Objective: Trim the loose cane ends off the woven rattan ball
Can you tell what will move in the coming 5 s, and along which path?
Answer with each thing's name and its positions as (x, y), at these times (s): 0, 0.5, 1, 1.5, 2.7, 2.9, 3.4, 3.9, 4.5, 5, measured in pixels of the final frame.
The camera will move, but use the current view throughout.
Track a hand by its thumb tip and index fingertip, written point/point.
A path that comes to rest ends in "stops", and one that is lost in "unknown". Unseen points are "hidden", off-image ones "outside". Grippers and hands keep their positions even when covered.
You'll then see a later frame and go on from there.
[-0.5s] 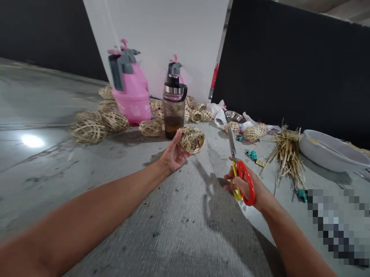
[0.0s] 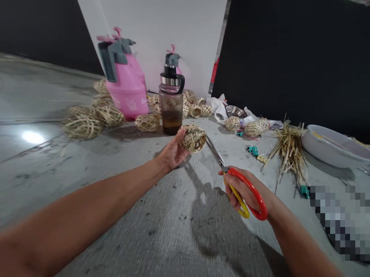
woven rattan ball: (193, 138) (200, 145) (201, 146) (202, 146) (203, 147) (202, 146) (201, 145) (202, 146) (195, 142) (196, 146)
red and yellow scissors: (230, 175) (231, 179) (230, 178) (225, 179) (221, 179) stops
left hand: (184, 128)/(191, 127) (193, 136)/(197, 133) (195, 136)/(201, 137) (195, 136)/(203, 137) (197, 137)/(202, 138) (196, 134)/(200, 136) (193, 132)/(198, 135) (195, 133)/(200, 136) (189, 130)/(193, 135) (193, 133)/(195, 137)
right hand: (219, 174)/(228, 192) (215, 179)/(226, 192) (217, 175)/(217, 183) (212, 177)/(215, 185) (212, 176)/(207, 180) (212, 176)/(206, 179) (210, 177)/(204, 180) (212, 178)/(205, 182) (217, 183)/(218, 182) (216, 184)/(220, 177)

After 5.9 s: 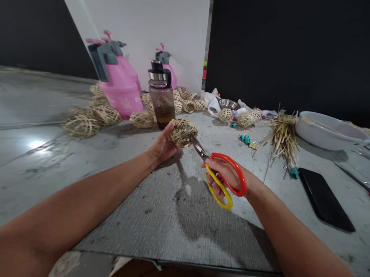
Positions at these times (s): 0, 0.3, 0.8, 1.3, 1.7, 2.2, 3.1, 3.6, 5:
woven rattan ball: (183, 133) (184, 135) (186, 136) (188, 138) (189, 139) (183, 134) (188, 137) (190, 137) (174, 127)
red and yellow scissors: (213, 165) (215, 167) (216, 167) (214, 169) (212, 169) (212, 169) (210, 168) (210, 168) (171, 165)
left hand: (175, 120)/(184, 124) (174, 122)/(187, 124) (177, 123)/(190, 128) (180, 125)/(192, 128) (183, 129)/(193, 131) (171, 120)/(186, 124) (178, 123)/(189, 127) (181, 125)/(191, 130) (161, 118)/(177, 121)
right hand: (203, 158)/(200, 166) (199, 160)/(196, 169) (201, 161)/(198, 171) (197, 161)/(194, 169) (195, 163)/(193, 173) (197, 163)/(190, 172) (201, 159)/(195, 167) (200, 160)/(195, 166) (193, 172)/(190, 174)

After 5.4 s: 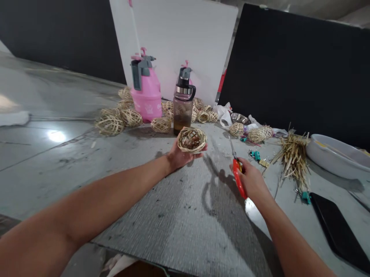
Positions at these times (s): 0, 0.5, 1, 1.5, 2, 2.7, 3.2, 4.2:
woven rattan ball: (191, 141) (208, 153) (220, 161) (221, 160) (217, 157) (220, 163) stops
left hand: (188, 129)/(202, 138) (209, 151)/(217, 156) (210, 142)/(222, 158) (214, 152)/(225, 155) (221, 168)/(216, 149) (224, 178)/(220, 152) (222, 177)/(222, 151) (215, 165)/(220, 150)
right hand: (230, 166)/(231, 162) (215, 175)/(230, 147) (214, 173)/(228, 148) (212, 176)/(227, 148) (226, 161)/(221, 163) (223, 165)/(225, 174) (223, 169)/(224, 177) (223, 168)/(217, 170)

